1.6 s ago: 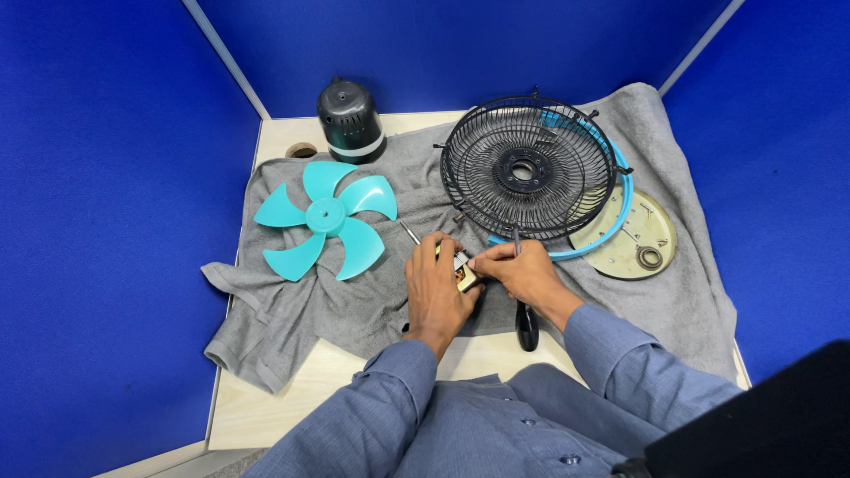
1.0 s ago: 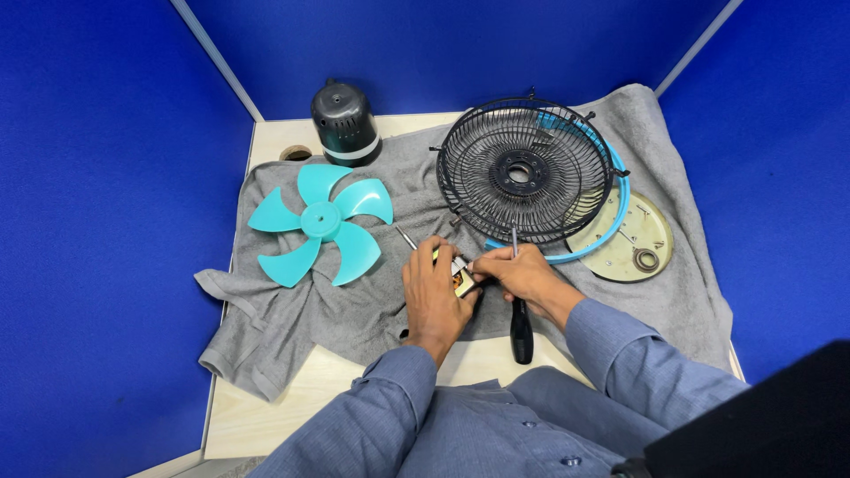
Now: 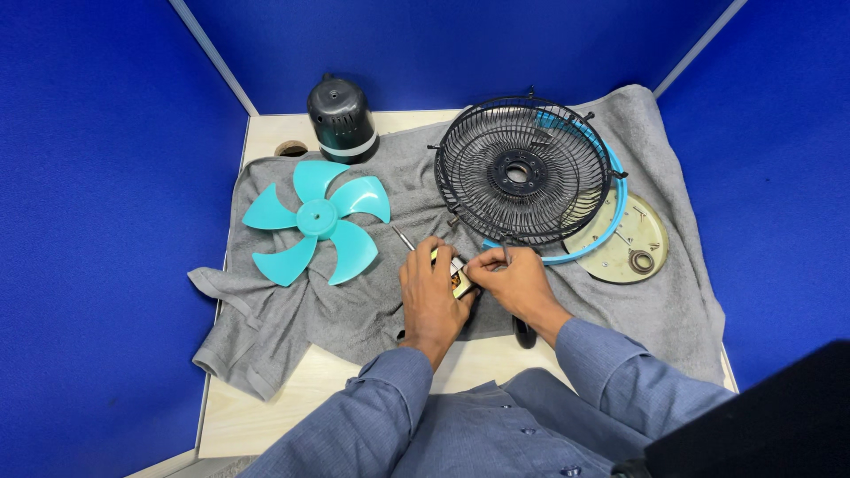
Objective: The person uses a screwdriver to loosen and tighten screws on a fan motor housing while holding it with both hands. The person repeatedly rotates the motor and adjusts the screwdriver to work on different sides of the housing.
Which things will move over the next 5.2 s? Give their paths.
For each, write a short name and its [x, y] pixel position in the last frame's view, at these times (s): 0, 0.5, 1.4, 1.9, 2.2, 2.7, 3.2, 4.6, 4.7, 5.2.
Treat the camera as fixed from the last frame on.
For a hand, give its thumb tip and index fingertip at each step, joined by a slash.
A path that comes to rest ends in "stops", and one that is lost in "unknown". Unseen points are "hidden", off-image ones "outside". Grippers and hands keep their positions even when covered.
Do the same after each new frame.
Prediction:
black-handled screwdriver: [521, 323] [533, 329] [526, 320] [483, 251] [492, 245] [490, 246] [525, 312] [523, 315] [521, 313] [529, 318]

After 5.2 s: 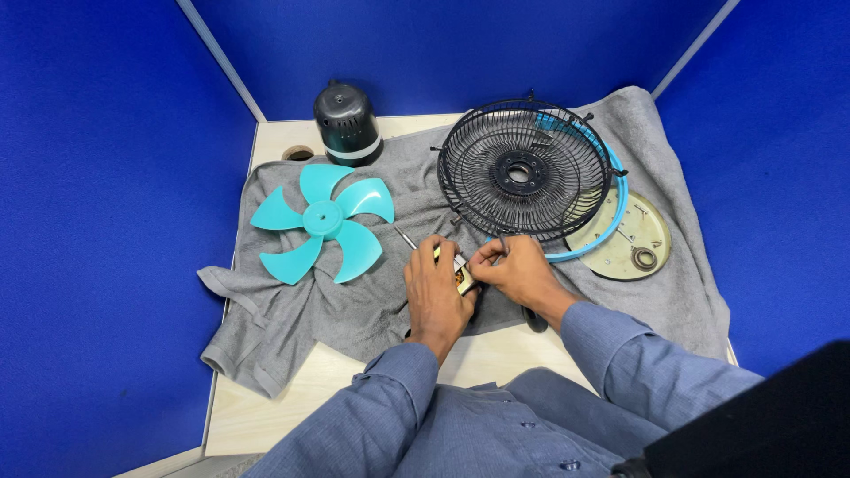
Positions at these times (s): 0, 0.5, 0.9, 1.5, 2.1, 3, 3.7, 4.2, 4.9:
metal fan motor: [458, 272] [457, 272] [458, 272] [460, 272] [473, 249] [456, 261] [461, 271] [463, 266] [465, 264]
black-handled screwdriver: [531, 316] [520, 311] [508, 249] [523, 310] [544, 322] [553, 302] [634, 289] [641, 289] [625, 274]
blue plastic ring: [619, 216] [619, 216] [619, 216] [619, 216] [619, 216] [619, 216] [614, 232] [608, 228] [596, 214]
left hand: [473, 292]/[455, 248] [474, 294]/[457, 250] [474, 292]/[456, 249] [475, 292]/[459, 249] [483, 229]/[457, 214] [471, 283]/[431, 235] [469, 313]/[446, 247] [480, 305]/[448, 223] [471, 304]/[457, 231]
right hand: [475, 268]/[478, 266] [472, 267]/[473, 273] [474, 268]/[479, 264] [475, 265]/[475, 270] [498, 257]/[493, 246] [505, 249]/[511, 232] [618, 243]/[630, 240] [623, 237]/[636, 239] [596, 228]/[601, 232]

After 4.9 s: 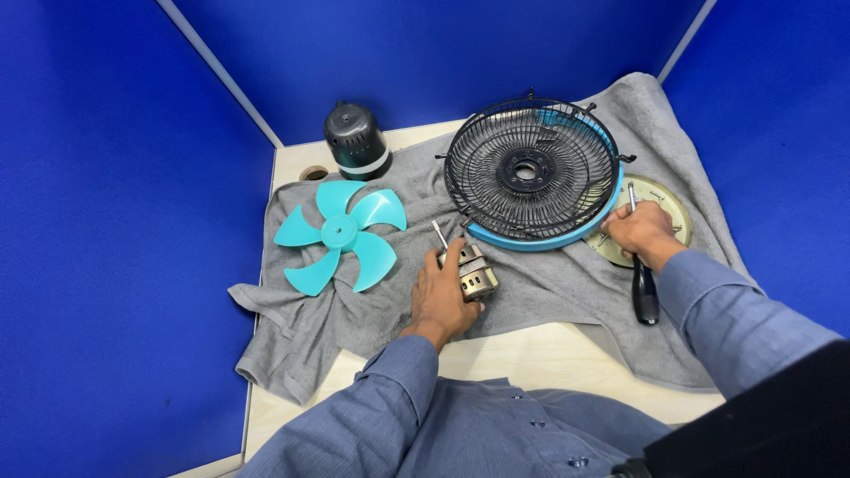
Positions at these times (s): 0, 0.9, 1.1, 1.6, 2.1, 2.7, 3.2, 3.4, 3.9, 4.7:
metal fan motor: [471, 274] [447, 296] [437, 301] [422, 294] [422, 295] [435, 297] [437, 292] [437, 291] [441, 290] [444, 286]
black-handled screwdriver: [641, 271] [514, 318] [497, 318] [489, 330] [493, 336] [514, 351] [504, 347] [505, 346] [513, 353] [626, 317]
blue plastic ring: [604, 212] [580, 239] stops
left hand: [481, 313]/[462, 242] [447, 330]/[447, 267] [439, 338]/[439, 272] [425, 332]/[425, 269] [434, 332]/[417, 268] [447, 320]/[443, 279] [451, 312]/[437, 273] [449, 315]/[437, 272] [456, 307]/[440, 268] [459, 309]/[440, 268]
right hand: [607, 227]/[612, 230] [468, 274]/[473, 266] [453, 271]/[460, 265] [434, 279]/[441, 279] [434, 304]/[433, 281] [455, 298]/[472, 297] [455, 290]/[464, 289] [455, 291]/[462, 293] [471, 293]/[478, 298] [590, 258]/[616, 278]

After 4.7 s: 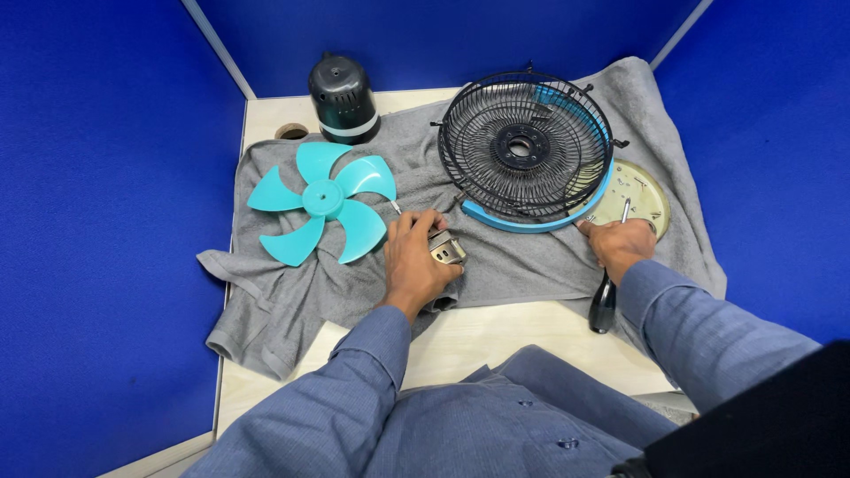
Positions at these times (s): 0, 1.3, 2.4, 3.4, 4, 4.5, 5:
black-handled screwdriver: [610, 284] [486, 307] [500, 302] [510, 317] [502, 310] [503, 303] [511, 308]
right hand: [580, 227]/[603, 247] [458, 251]/[459, 248] [452, 257]/[452, 247] [456, 254]/[459, 246] [459, 255]/[464, 250] stops

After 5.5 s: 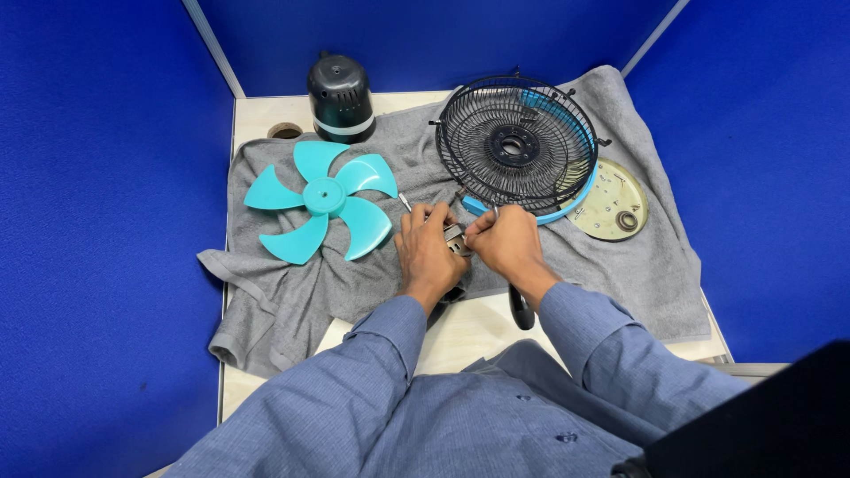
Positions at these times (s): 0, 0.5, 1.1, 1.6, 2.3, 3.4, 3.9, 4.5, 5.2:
black-handled screwdriver: [517, 293] [513, 298] [498, 296] [499, 296] [508, 299] [532, 302] [505, 294] [498, 300] [510, 295]

